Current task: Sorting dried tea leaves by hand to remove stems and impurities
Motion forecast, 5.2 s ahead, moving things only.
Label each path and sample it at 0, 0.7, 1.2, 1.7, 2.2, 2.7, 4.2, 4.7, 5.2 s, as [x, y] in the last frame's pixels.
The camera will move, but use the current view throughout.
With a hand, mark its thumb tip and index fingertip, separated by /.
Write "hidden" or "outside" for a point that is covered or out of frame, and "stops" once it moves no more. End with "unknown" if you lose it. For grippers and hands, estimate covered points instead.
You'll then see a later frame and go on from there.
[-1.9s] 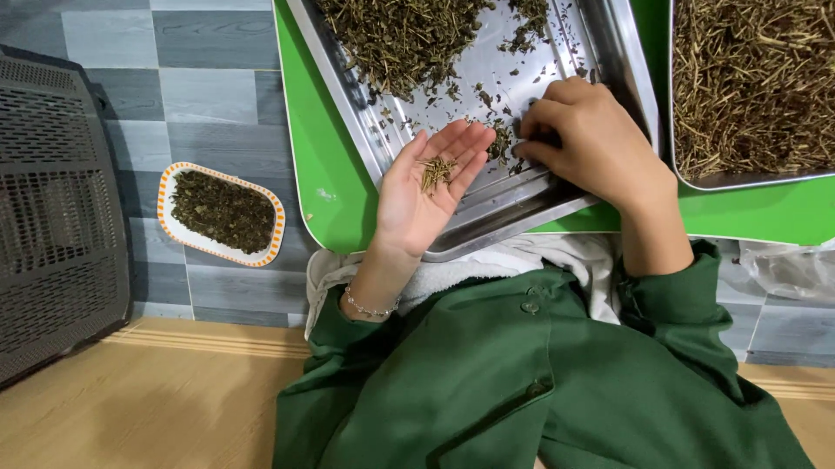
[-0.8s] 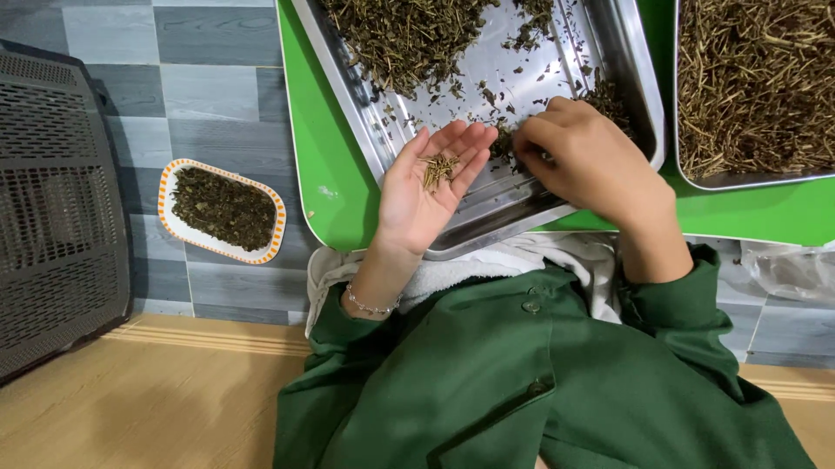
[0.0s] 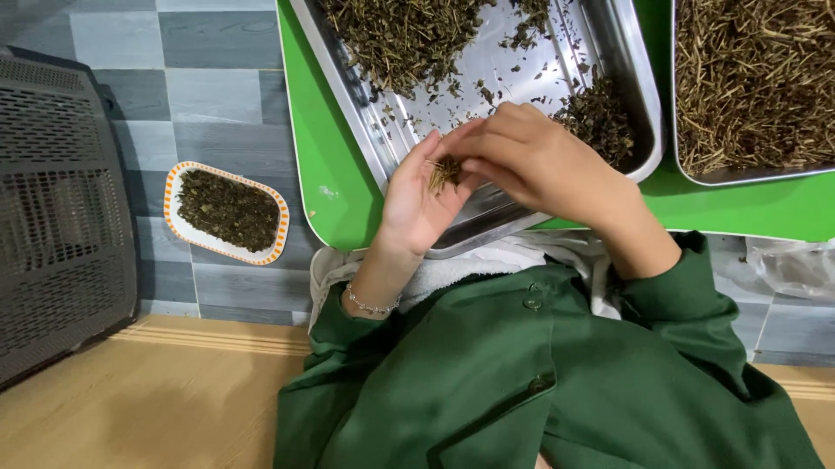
small bunch of pale tea stems: [444, 172] [421, 162] [425, 164] [426, 163] [428, 164] [428, 165] [422, 156] [409, 159] [410, 160]
left hand: [428, 133]/[469, 121] [399, 128]/[437, 111] [406, 128]/[441, 115] [406, 128]/[443, 116] [408, 128]/[444, 117] [410, 128]/[445, 119] [401, 122]/[438, 106] [383, 128]/[407, 108] [385, 127]/[411, 109]
right hand: [466, 160]/[455, 152] [508, 137]/[511, 127] [499, 121]/[509, 119] [533, 115]/[526, 111] [515, 134]/[521, 129] [519, 134]/[526, 133] [572, 92]/[581, 66] [582, 116]/[578, 105] [501, 106]/[507, 101]

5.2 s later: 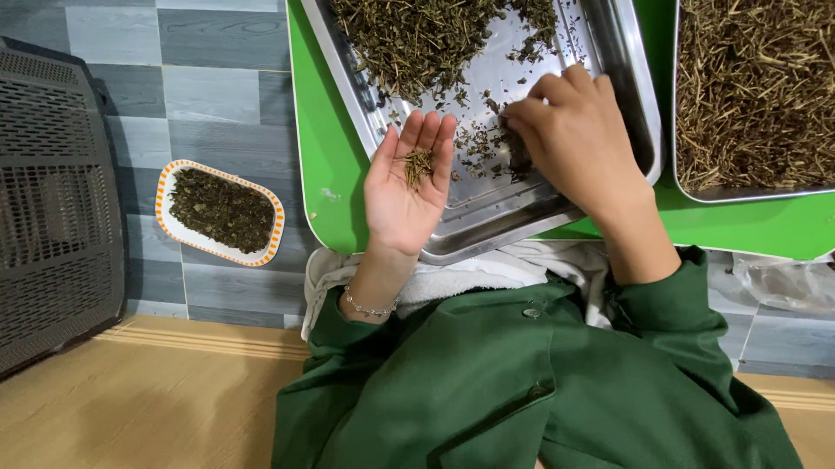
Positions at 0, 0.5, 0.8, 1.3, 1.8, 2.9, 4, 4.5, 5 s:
small bunch of pale tea stems: [416, 165] [419, 163] [421, 164] [430, 164] [421, 161] [437, 166] [405, 163] [426, 163] [409, 161]
left hand: [392, 132]/[419, 116] [396, 131]/[424, 117] [397, 130]/[426, 116] [418, 126]/[456, 112] [399, 125]/[435, 107] [420, 126]/[464, 111] [375, 131]/[407, 102] [399, 126]/[445, 101] [380, 125]/[420, 99]
right hand: [507, 116]/[513, 111] [508, 108]/[525, 117] [497, 109]/[515, 120] [453, 163]/[459, 151] [500, 148]/[499, 144] [502, 149]/[492, 131] [487, 142]/[494, 135] [491, 135]/[486, 128] [478, 145]/[466, 134]

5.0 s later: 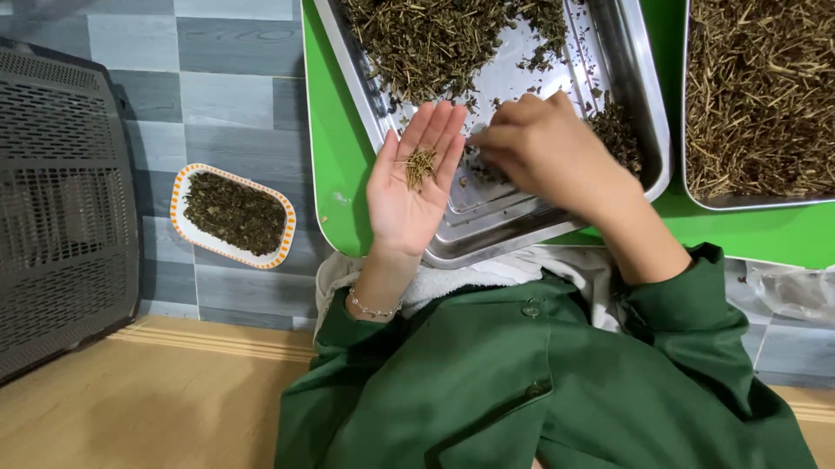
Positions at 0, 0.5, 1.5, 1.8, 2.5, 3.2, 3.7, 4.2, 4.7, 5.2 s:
small bunch of pale tea stems: [419, 167] [419, 166] [421, 166] [426, 168] [416, 167] [418, 167] [421, 167] [444, 177] [449, 174] [442, 176]
left hand: [391, 132]/[431, 107] [393, 133]/[430, 113] [395, 133]/[430, 113] [400, 131]/[438, 115] [390, 135]/[419, 113] [392, 135]/[421, 114] [395, 134]/[428, 116] [431, 141]/[474, 146] [481, 169]/[493, 158] [475, 160]/[487, 161]
right hand: [487, 152]/[475, 141] [483, 141]/[492, 146] [485, 134]/[482, 134] [492, 125]/[484, 120] [476, 151]/[480, 153] [469, 152]/[470, 146] [505, 161]/[506, 148] [501, 155]/[499, 144] [494, 166]/[492, 160] [485, 170]/[492, 160]

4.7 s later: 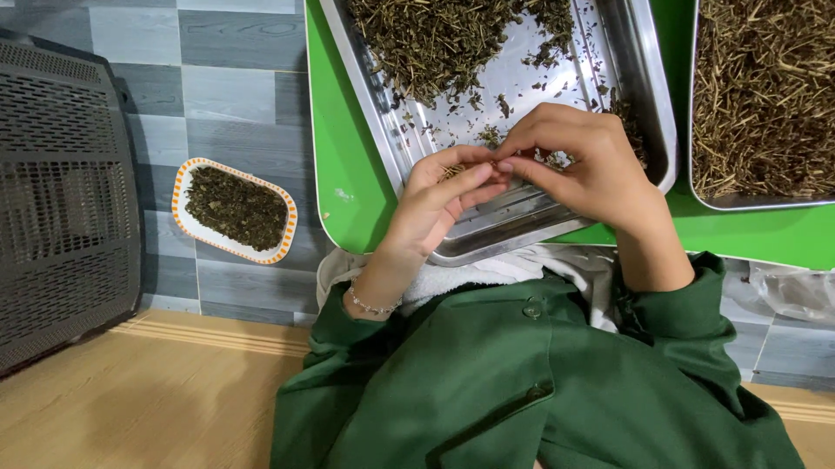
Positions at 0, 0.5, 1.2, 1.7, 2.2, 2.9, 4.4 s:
small bunch of pale tea stems: [451, 172] [444, 174] [445, 177] [437, 189] [435, 175] [434, 171] [429, 170]
left hand: [483, 168]/[496, 157] [478, 159]/[490, 160] [478, 164]/[488, 169] [447, 171]/[449, 184] [430, 146]/[439, 159] [421, 136]/[436, 152] [405, 133]/[427, 149]
right hand: [497, 165]/[495, 159] [487, 169]/[495, 159] [490, 165]/[489, 163] [558, 148]/[549, 140] [569, 143]/[567, 132] [517, 150]/[521, 145] [475, 191]/[476, 196]

